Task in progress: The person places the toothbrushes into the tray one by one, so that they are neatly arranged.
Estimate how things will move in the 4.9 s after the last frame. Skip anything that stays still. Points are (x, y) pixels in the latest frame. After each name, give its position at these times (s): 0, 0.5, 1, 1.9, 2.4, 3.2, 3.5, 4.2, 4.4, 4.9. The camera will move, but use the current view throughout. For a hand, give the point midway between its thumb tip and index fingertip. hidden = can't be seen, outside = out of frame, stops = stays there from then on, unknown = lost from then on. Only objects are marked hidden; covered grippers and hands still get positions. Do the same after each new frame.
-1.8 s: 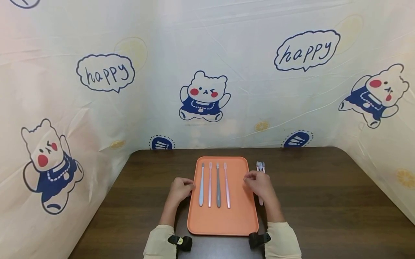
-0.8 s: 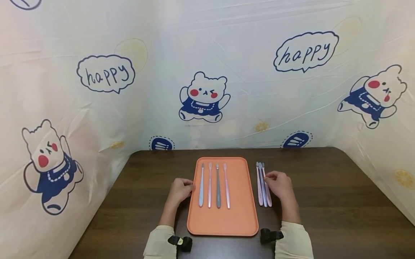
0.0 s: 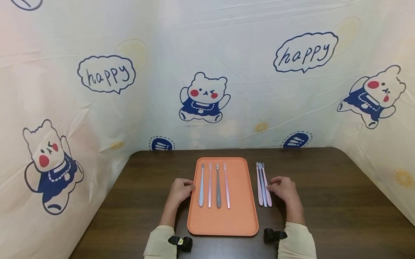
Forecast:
pink toothbrush: (267, 186) (267, 185) (268, 185) (270, 185) (271, 184) (270, 182) (270, 179) (269, 177) (267, 175) (266, 174)
right hand: (264, 185) (264, 187) (264, 188) (263, 189) (264, 189) (264, 185) (264, 183) (264, 181) (262, 179) (259, 178)

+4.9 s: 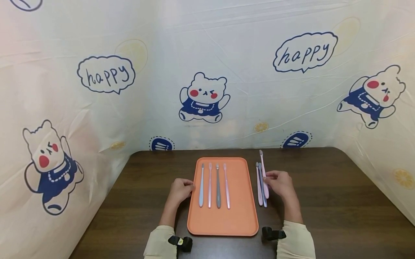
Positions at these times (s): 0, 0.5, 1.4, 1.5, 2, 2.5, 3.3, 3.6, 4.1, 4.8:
pink toothbrush: (265, 175) (260, 174) (257, 174) (256, 174) (254, 175) (252, 175) (248, 176) (247, 176) (245, 177) (242, 177)
right hand: (259, 178) (255, 178) (252, 178) (251, 178) (249, 179) (248, 180) (244, 180) (243, 180) (240, 181) (238, 181)

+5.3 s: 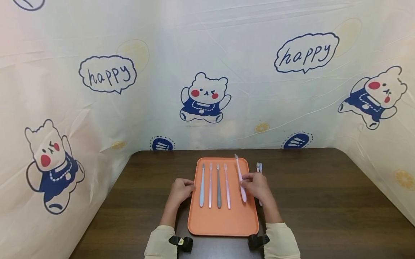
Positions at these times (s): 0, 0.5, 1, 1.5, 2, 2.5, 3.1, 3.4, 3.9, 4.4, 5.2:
pink toothbrush: (241, 178) (238, 181) (235, 185) stops
right hand: (236, 182) (233, 183) (230, 186) (229, 188) (228, 190) (228, 191) (230, 189) (232, 186) (235, 184) (241, 183) (250, 184)

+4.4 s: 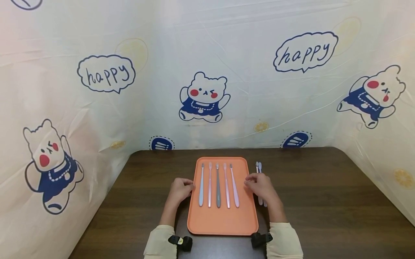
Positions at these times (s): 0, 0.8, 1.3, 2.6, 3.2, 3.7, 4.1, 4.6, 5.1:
lavender-blue toothbrush: (261, 170) (261, 170) (261, 170) (265, 186) (265, 187) (265, 185) (265, 184) (265, 181) (263, 180)
right hand: (240, 182) (249, 183) (253, 184) (259, 188) (259, 189) (260, 189) (260, 188) (259, 184) (256, 182)

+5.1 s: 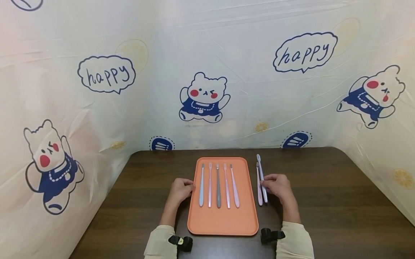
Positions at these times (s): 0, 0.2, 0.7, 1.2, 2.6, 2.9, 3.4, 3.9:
lavender-blue toothbrush: (263, 179) (262, 178) (259, 177) (257, 177) (248, 179) (247, 180) (245, 180) (243, 180)
right hand: (256, 182) (256, 182) (253, 181) (250, 181) (243, 183) (241, 183) stops

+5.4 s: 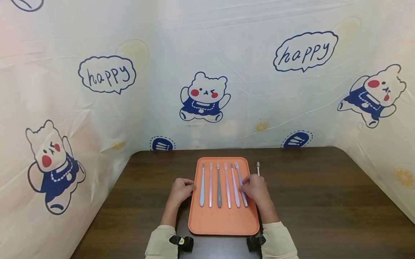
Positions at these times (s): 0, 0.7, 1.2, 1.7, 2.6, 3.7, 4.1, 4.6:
right hand: (236, 187) (236, 189) (238, 188) (238, 185) (246, 183) (254, 185) stops

